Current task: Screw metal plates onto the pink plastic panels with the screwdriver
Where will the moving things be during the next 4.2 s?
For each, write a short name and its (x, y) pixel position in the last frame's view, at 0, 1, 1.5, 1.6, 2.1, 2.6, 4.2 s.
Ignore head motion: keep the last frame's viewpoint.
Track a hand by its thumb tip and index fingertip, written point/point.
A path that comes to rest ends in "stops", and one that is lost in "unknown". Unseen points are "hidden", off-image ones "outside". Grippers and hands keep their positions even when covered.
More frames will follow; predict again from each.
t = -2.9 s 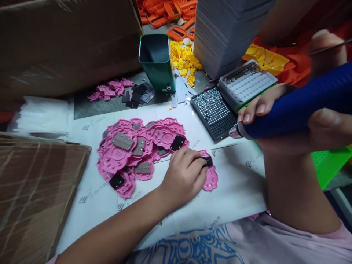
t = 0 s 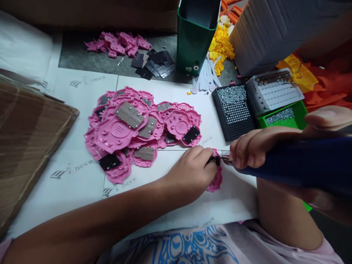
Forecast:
blue electric screwdriver: (300, 163) outside outside outside outside outside hidden
pink panel with black plate: (214, 172) (220, 164) (220, 162) (220, 163) (218, 159) stops
left hand: (212, 167)/(209, 171) (207, 176)/(223, 167) (215, 176)/(222, 166) (214, 176)/(222, 166) (208, 170)/(220, 161) stops
right hand: (300, 201)/(269, 154) outside outside/(325, 97) outside/(324, 96) outside/(328, 99) unknown

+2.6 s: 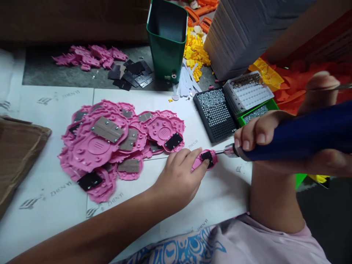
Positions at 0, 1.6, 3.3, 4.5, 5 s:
blue electric screwdriver: (300, 134) hidden (273, 152) (277, 168) (318, 113)
left hand: (198, 172)/(207, 161) (198, 172)/(208, 163) (202, 174)/(200, 157) (202, 170)/(198, 160) (201, 172)/(207, 162)

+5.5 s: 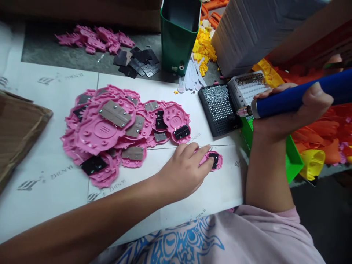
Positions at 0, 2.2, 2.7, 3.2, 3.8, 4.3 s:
blue electric screwdriver: (303, 98) hidden (343, 130) outside outside outside
pink panel with black plate: (211, 161) (209, 154) (206, 155) stops
left hand: (202, 168)/(210, 160) (205, 164)/(206, 157) (203, 164)/(206, 154) (203, 164)/(207, 154) (203, 165)/(206, 155) (206, 167)/(208, 152)

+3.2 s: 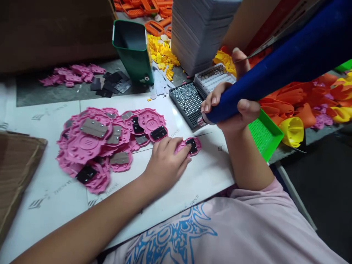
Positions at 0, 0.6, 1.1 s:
blue electric screwdriver: (275, 72) (266, 75) (284, 68)
right hand: (238, 100)/(233, 49) (235, 100)/(232, 56) (244, 105)/(235, 80)

